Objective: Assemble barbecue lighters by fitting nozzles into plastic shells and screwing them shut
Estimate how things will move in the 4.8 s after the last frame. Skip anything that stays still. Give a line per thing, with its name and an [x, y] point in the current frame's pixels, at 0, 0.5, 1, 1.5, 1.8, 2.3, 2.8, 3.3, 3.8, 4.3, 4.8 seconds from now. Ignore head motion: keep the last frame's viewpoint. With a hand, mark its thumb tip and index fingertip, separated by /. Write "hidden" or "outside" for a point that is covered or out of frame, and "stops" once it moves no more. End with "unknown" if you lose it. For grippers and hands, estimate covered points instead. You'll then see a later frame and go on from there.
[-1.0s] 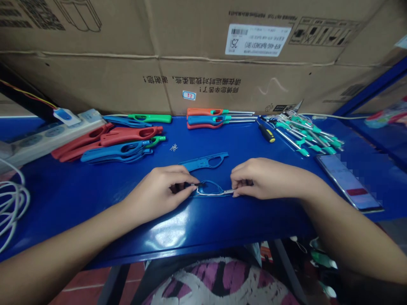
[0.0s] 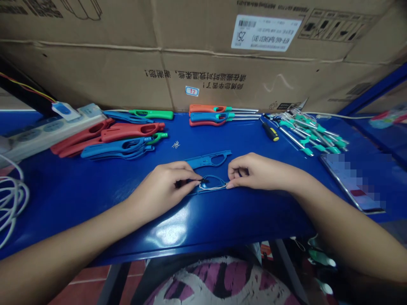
metal nozzle with green tip and wires: [237, 184] [238, 180] [239, 180] [238, 180] [238, 178] [238, 178] [238, 177] [237, 177] [237, 177] [240, 178] [242, 176]
left hand: [198, 182]/[207, 181] [200, 180]/[205, 179] [200, 179]/[205, 178] [200, 180]/[205, 178] [200, 181]/[205, 179] [199, 181]/[205, 179] [200, 180]/[204, 180] [199, 182]/[203, 181] [197, 183]/[204, 181] [199, 194]/[206, 181] [198, 198]/[206, 185]
right hand: [226, 189]/[236, 186] [229, 185]/[217, 181] [220, 188]/[214, 186] [216, 189]/[216, 185] [216, 188]/[215, 185] [215, 190]/[216, 185] [211, 188]/[215, 184] [222, 193]/[228, 193] [229, 204]/[218, 190] [216, 183]/[205, 178] [213, 181]/[212, 183]

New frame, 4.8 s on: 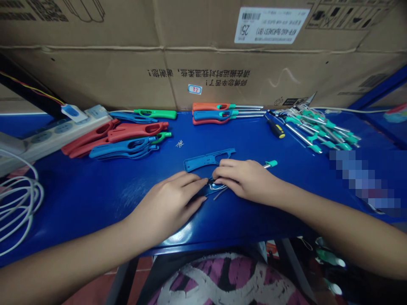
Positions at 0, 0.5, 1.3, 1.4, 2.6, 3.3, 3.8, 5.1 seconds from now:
blue lighter shell half: [206, 190] [208, 190] [213, 189] [214, 188] [211, 180] [210, 178] [206, 181] [200, 185]
small green plastic trigger: hidden hidden hidden hidden hidden [236, 153] [219, 172] [215, 181]
left hand: [203, 197]/[210, 184] [204, 198]/[205, 188] [205, 197]/[217, 184] [206, 198]/[217, 184] [200, 189]/[213, 179] [202, 186]/[213, 174] [201, 185]/[211, 176] [201, 191]/[214, 173]
right hand: [217, 180]/[216, 181] [217, 181]/[216, 182] [218, 178]/[223, 183] [219, 177]/[223, 183] [316, 139]/[314, 134] [237, 150]/[245, 159] [229, 174]/[226, 177] [221, 186]/[220, 181]

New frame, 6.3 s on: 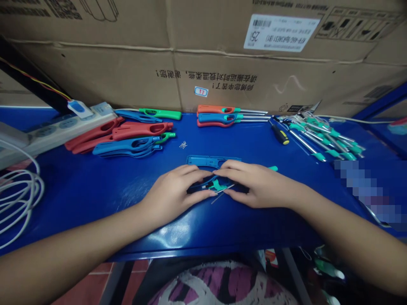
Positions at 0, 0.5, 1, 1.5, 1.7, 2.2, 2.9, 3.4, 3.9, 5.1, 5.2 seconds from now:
blue lighter shell half: [202, 186] [211, 186] [208, 183] [207, 183] [206, 184] [207, 183] stops
metal nozzle with green tip and wires: [245, 180] [247, 177] [247, 177] [246, 178] [246, 178] [245, 176] [245, 174] [243, 172] stops
left hand: [214, 193]/[213, 176] [206, 192]/[218, 185] [206, 192]/[219, 189] [206, 195]/[217, 188] [206, 195]/[217, 188] [206, 193]/[219, 188] [205, 194]/[218, 186] [204, 194]/[218, 186] [203, 197]/[213, 187] stops
right hand: [227, 191]/[213, 176] [231, 187]/[226, 187] [230, 188]/[228, 189] [232, 184]/[233, 185] [232, 182]/[230, 185] [228, 181]/[228, 184] [230, 183]/[226, 187] [230, 184]/[225, 186] [231, 184]/[225, 186] [233, 187]/[226, 185] [233, 187]/[226, 184]

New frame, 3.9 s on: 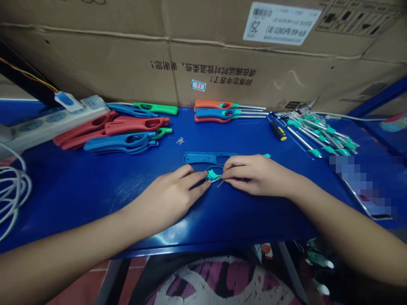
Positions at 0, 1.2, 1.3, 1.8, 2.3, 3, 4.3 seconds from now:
blue lighter shell half: [206, 179] [206, 178] [206, 178] [205, 178] [204, 178] [211, 173] [213, 174]
metal nozzle with green tip and wires: [242, 168] [240, 167] [240, 166] [239, 160] [241, 162] [248, 167] [253, 171]
left hand: [200, 193]/[211, 183] [199, 191]/[212, 183] [200, 192]/[212, 183] [202, 191]/[212, 183] [202, 190]/[211, 181] [200, 185]/[213, 175] [199, 182]/[214, 175]
right hand: [229, 180]/[223, 182] [231, 183]/[224, 181] [231, 183]/[224, 180] [230, 184]/[224, 177] [227, 188]/[223, 182] [216, 170]/[221, 169] [290, 124]/[289, 121]

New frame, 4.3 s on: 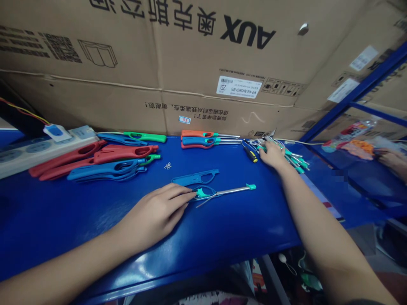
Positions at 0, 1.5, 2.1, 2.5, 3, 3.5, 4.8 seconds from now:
blue lighter shell half: [198, 196] [198, 196] [189, 198] [184, 199] [193, 197] stops
dark lighter gas tank with valve: hidden [261, 135] [176, 196] [172, 190] [178, 198] [182, 204] [182, 205]
left hand: [186, 205]/[199, 197] [190, 205]/[201, 196] [191, 195]/[199, 190] [189, 190]/[185, 191] [189, 198]/[193, 194] [193, 205]/[199, 197] [194, 207]/[200, 197]
right hand: [260, 149]/[259, 146] [255, 147]/[254, 139] [203, 211]/[187, 205] [206, 204]/[204, 205] [203, 198]/[206, 196] [202, 199]/[202, 203] [202, 200]/[201, 203]

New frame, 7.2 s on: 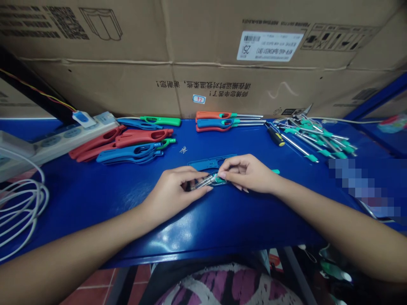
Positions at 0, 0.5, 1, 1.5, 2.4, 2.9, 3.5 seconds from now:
dark lighter gas tank with valve: [202, 182] [203, 184] [203, 184] [202, 183] [194, 183] stops
left hand: [209, 189]/[212, 177] [212, 186]/[216, 182] [211, 188]/[213, 182] [210, 185]/[212, 180] [203, 188]/[207, 179] [200, 186]/[205, 184] [199, 186]/[204, 187]
right hand: [216, 179]/[220, 179] [216, 180]/[219, 179] [216, 180]/[219, 179] [216, 177]/[220, 178] [218, 173]/[218, 172] [219, 174]/[216, 171] [222, 186]/[206, 181]

